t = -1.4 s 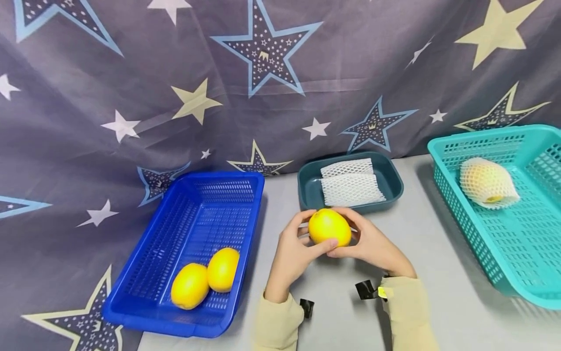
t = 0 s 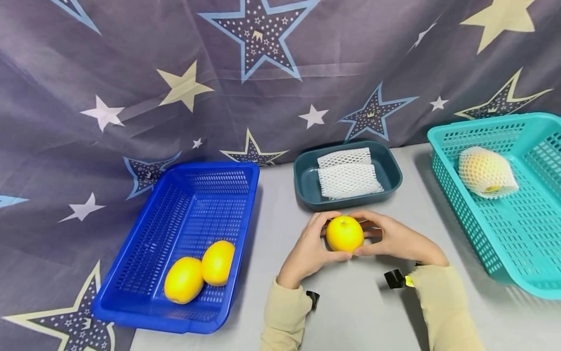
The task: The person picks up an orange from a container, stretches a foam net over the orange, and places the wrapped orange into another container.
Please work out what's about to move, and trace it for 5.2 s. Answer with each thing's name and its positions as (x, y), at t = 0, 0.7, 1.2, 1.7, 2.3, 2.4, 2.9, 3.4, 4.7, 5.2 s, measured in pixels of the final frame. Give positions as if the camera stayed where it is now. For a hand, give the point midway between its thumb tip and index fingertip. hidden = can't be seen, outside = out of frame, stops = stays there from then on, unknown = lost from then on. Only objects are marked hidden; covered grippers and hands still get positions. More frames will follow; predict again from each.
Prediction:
white foam net sleeve: (349, 180) (349, 180) (349, 180) (342, 183) (342, 179) (342, 174) (333, 190) (325, 202) (364, 233) (357, 225)
left hand: (338, 232) (337, 232) (335, 232) (335, 232) (336, 232) (335, 232) (327, 216) (320, 209) (326, 220) (322, 215)
right hand: (342, 234) (355, 202) (358, 175) (355, 180) (360, 175) (360, 174) (352, 188) (339, 211) (343, 219) (355, 205)

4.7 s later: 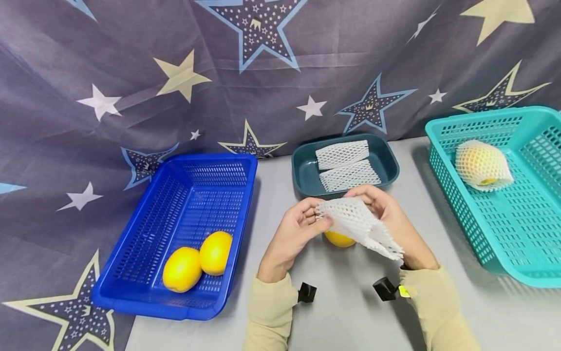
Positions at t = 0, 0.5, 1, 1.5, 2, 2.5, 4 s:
white foam net sleeve: (360, 225) (354, 217) (349, 218) (344, 216) stops
left hand: (323, 212) (319, 207) (321, 208) (316, 211) (317, 214) (314, 218) (306, 207)
right hand: (340, 211) (352, 197) (349, 194) (346, 197) (346, 202) (346, 205) (351, 208)

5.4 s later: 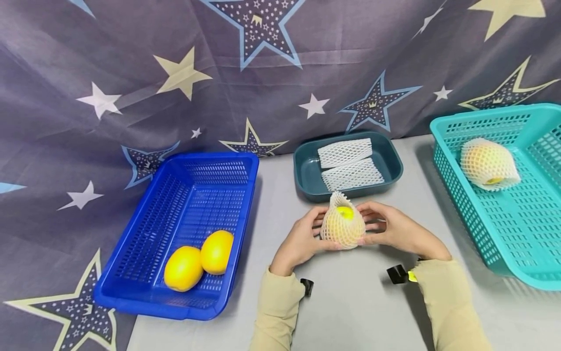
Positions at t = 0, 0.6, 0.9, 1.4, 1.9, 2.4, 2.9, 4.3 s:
orange: (344, 225) (344, 214) (347, 208) (352, 208) (406, 204) (469, 197) (501, 202) outside
white foam net sleeve: (343, 221) (343, 212) (345, 209) (351, 208) (404, 206) (468, 199) (501, 202) outside
left hand: (329, 225) (326, 212) (327, 209) (333, 208) (375, 203) (420, 197) (446, 211) (481, 238)
right hand: (347, 226) (348, 211) (347, 208) (347, 209) (386, 201) (434, 195) (466, 203) (551, 144)

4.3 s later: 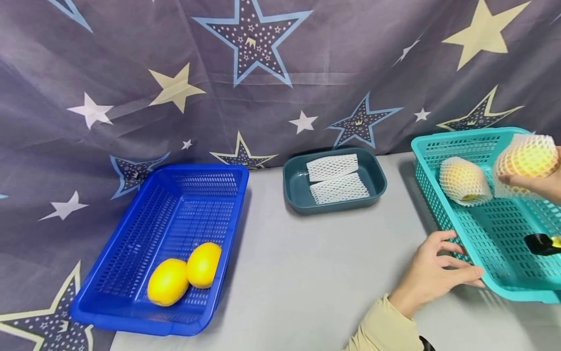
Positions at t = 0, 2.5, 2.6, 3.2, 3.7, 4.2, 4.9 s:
orange: (530, 160) (504, 179) (511, 178) stops
white foam net sleeve: (526, 164) (503, 180) (512, 179) stops
left hand: (457, 249) (455, 249) (454, 249) (422, 229) (377, 208) (346, 201) (293, 192)
right hand: (517, 162) (498, 155) (492, 156) (446, 171) (392, 199) (360, 210) (298, 216)

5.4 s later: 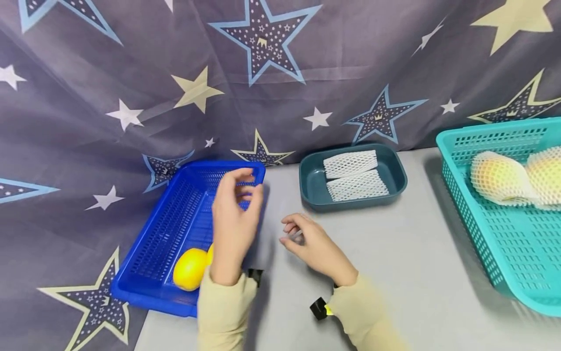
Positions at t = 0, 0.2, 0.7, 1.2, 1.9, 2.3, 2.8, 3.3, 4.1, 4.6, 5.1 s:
orange: (190, 269) (190, 269) (190, 269) (190, 269) (192, 264) (195, 263) (192, 259) (188, 255) (248, 242) (270, 231) (296, 223)
left hand: (251, 180) (229, 193) (217, 219) (207, 240) (190, 259) (195, 260) (189, 255) (187, 246) (247, 239) (268, 227) (293, 218)
right hand: (274, 229) (260, 235) (237, 246) (236, 249) (235, 251) (235, 251) (235, 251) (236, 251) (253, 229) (269, 223) (293, 215)

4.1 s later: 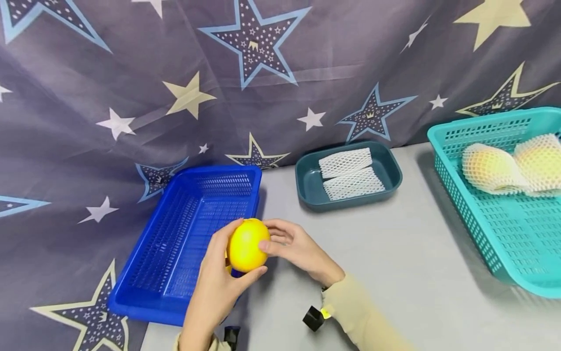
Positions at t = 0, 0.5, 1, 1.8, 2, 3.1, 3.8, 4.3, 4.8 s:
orange: (249, 245) (268, 232) (292, 223) (336, 224) (339, 228) (335, 238) stops
left hand: (247, 242) (268, 229) (293, 219) (335, 224) (338, 229) (339, 240) stops
right hand: (253, 232) (269, 225) (292, 216) (335, 223) (336, 226) (338, 230) (338, 191) (339, 183) (342, 183)

